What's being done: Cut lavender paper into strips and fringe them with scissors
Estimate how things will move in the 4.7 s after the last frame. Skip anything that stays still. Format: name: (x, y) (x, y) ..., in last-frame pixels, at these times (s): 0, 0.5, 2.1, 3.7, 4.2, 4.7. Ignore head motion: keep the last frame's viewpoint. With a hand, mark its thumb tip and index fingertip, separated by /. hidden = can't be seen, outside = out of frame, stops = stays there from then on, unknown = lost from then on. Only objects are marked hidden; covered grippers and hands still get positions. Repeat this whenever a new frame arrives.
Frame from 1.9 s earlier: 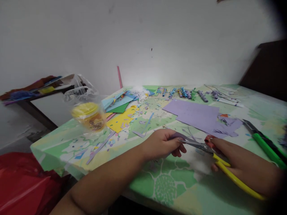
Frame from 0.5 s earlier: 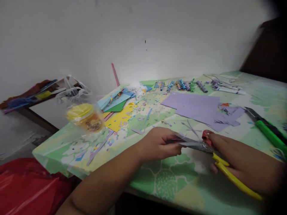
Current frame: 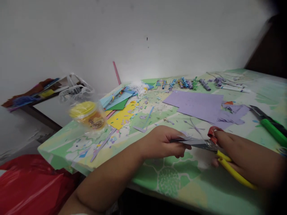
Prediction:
left hand: (186, 150)/(187, 156) (184, 151)/(187, 155) (185, 153)/(187, 157) (185, 144)/(185, 153) (186, 149)/(190, 153) (187, 150)/(193, 155)
right hand: (207, 156)/(205, 141) (208, 158)/(205, 140) (208, 158)/(206, 147) (211, 160)/(203, 139) unknown

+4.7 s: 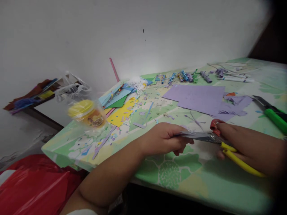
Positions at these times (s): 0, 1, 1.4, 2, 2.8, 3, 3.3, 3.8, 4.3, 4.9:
red and yellow handled scissors: (214, 138) (212, 139) (213, 142) (213, 142) (214, 143) (213, 142) (212, 140) (214, 142) (215, 143) (216, 145)
small lavender paper piece: (184, 133) (183, 131) (183, 134) (183, 136) (184, 136) (183, 134) (182, 132) (183, 135) (184, 136) (187, 141)
left hand: (187, 144)/(193, 149) (187, 138)/(185, 146) (184, 143)/(186, 150) (185, 144)/(183, 154) (185, 146)/(186, 153) (188, 143)/(183, 151) (188, 139)/(184, 148) (185, 144)/(185, 152) (186, 145)/(184, 154) (186, 149)/(189, 158)
right hand: (212, 151)/(208, 136) (213, 154)/(206, 137) (215, 156)/(205, 139) (212, 151)/(209, 142) (214, 154)/(210, 142) (216, 154)/(207, 138) (215, 153)/(208, 139) (217, 156)/(207, 141) (216, 155)/(209, 145) (214, 152)/(211, 143)

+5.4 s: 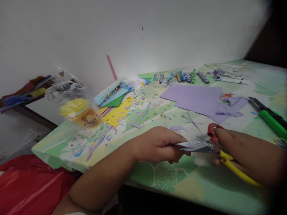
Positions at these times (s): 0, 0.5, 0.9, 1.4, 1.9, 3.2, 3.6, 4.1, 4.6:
red and yellow handled scissors: (213, 148) (214, 144) (214, 143) (213, 142) (211, 142) (212, 147) stops
small lavender paper piece: (184, 145) (182, 139) (182, 138) (181, 135) (180, 135) (182, 139) stops
left hand: (183, 153)/(186, 161) (185, 149)/(183, 158) (187, 147)/(183, 158) (186, 144)/(184, 153) (185, 145)/(185, 153) (189, 149)/(184, 158) (187, 147)/(183, 156) (190, 143)/(186, 155) (188, 146)/(188, 153)
right hand: (211, 151)/(209, 144) (214, 155)/(208, 141) (215, 154)/(211, 141) (215, 155)/(206, 139) (214, 155)/(206, 143) (214, 159)/(206, 140) (215, 157)/(205, 136) (215, 157)/(205, 138) (217, 158)/(207, 140)

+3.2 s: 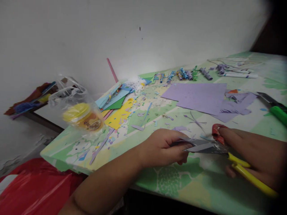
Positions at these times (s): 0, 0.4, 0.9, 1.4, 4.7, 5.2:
left hand: (192, 152)/(187, 162) (190, 150)/(187, 160) (193, 146)/(189, 159) (191, 149)/(191, 157) (191, 154)/(188, 161) (193, 154)/(189, 161)

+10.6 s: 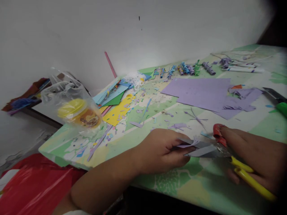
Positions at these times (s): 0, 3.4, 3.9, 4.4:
small lavender paper piece: (187, 144) (178, 145) (178, 146) (173, 140)
left hand: (194, 157)/(192, 160) (194, 136)/(192, 144) (196, 137)/(190, 142) (190, 129)/(186, 132)

